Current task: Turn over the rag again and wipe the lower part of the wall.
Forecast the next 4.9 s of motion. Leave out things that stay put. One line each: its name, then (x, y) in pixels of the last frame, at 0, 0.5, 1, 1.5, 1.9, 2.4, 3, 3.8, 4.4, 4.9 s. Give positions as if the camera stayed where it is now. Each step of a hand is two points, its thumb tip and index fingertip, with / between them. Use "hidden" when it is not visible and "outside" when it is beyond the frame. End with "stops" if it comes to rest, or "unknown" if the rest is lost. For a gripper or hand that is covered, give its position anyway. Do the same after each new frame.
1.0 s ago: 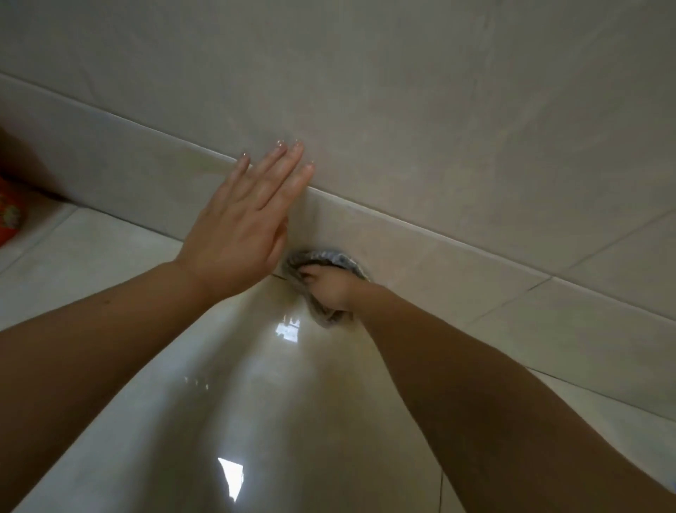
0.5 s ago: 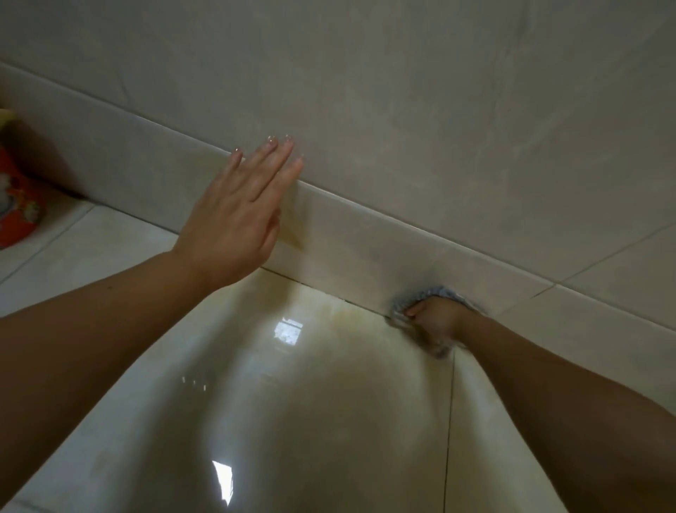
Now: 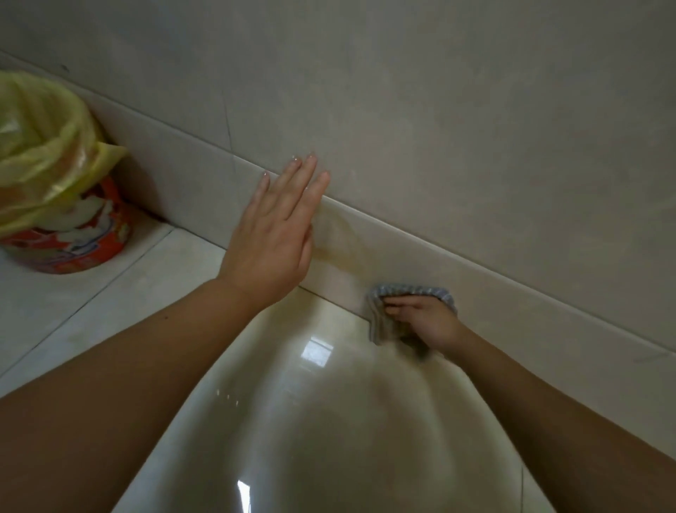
gray striped rag: (405, 312) (369, 293) (333, 268) (317, 234) (289, 246) (268, 238) (242, 226) (355, 273) (347, 290) (299, 245)
left hand: (300, 220)/(315, 164) (256, 211)/(267, 159) (253, 208)/(257, 158) (214, 200)/(210, 152) (190, 199)/(182, 153) (172, 207)/(164, 161) (171, 218)/(163, 174) (216, 208)/(214, 160) (231, 205)/(231, 156) (217, 209)/(214, 162)
right hand: (397, 302)/(380, 295) (368, 290)/(348, 280) (332, 262)/(317, 252) (308, 226)/(289, 216) (277, 244)/(264, 244) (255, 236)/(249, 234) (222, 225)/(217, 224) (333, 267)/(329, 276) (332, 290)/(326, 291) (283, 242)/(275, 239)

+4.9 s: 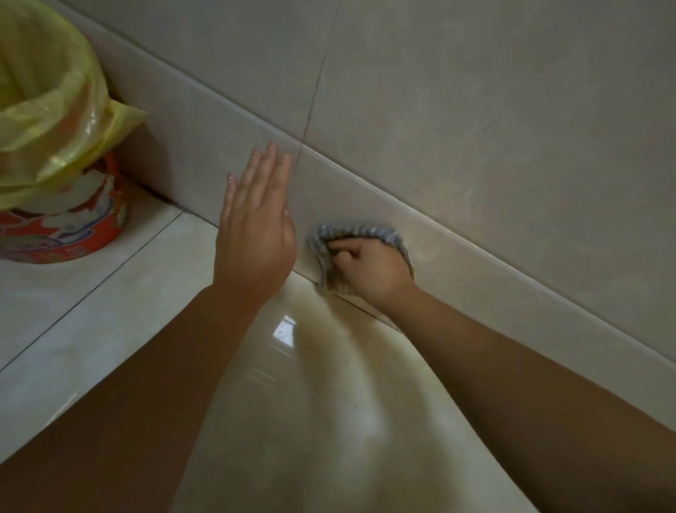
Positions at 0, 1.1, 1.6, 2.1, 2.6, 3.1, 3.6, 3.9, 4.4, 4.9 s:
gray striped rag: (355, 255) (346, 198) (257, 208) (314, 277) (432, 346) (525, 364) (641, 412) outside outside outside
left hand: (276, 210)/(279, 150) (221, 212)/(216, 154) (204, 224)/(191, 173) (228, 245)/(224, 196) (324, 263)/(333, 215) (423, 302)/(452, 256) (591, 438)/(624, 352) outside outside outside
right hand: (339, 251)/(325, 244) (334, 184)/(320, 154) (251, 217)/(233, 191) (310, 283)/(297, 268) (409, 326)/(406, 349) (533, 347)/(514, 358) (671, 397)/(624, 416) outside outside outside

